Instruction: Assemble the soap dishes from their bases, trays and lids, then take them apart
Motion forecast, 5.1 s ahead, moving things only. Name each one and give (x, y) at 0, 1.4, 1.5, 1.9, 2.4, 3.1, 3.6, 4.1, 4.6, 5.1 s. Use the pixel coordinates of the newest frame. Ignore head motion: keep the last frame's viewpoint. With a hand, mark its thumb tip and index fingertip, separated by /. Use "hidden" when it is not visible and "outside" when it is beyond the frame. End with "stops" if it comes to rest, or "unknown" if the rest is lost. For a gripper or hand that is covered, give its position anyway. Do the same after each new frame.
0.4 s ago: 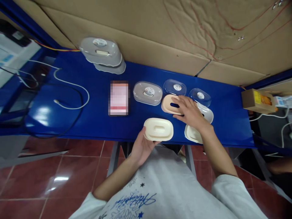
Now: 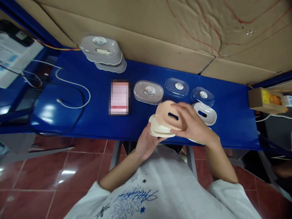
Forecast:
cream soap dish base: (162, 127) (163, 127) (163, 126) (164, 123) (162, 125) (169, 119) (177, 109) (179, 108) (176, 104) (173, 102)
peach slotted soap tray: (171, 116) (162, 125) (162, 125) (163, 121) (161, 124) (170, 117) (178, 108) (179, 107) (176, 103) (173, 101)
clear lid with sticker: (177, 88) (177, 88) (176, 86) (168, 122) (164, 125) (171, 118) (186, 108) (182, 107) (176, 103) (173, 101)
left hand: (151, 121)/(159, 116) (148, 122)/(154, 116) (148, 121)/(154, 114) (151, 118)/(162, 114) (149, 120)/(157, 115) (156, 114)/(156, 108) (181, 118)/(163, 100) (175, 118)/(168, 100) (169, 112)/(165, 99) (168, 111)/(166, 98)
right hand: (171, 129)/(171, 105) (173, 98)/(177, 76) (174, 95)/(178, 76) (166, 137)/(167, 109) (161, 139)/(165, 113) (193, 140)/(195, 126) (192, 142)/(194, 129) (185, 117)/(182, 99) (178, 112)/(171, 97) (172, 111)/(169, 92)

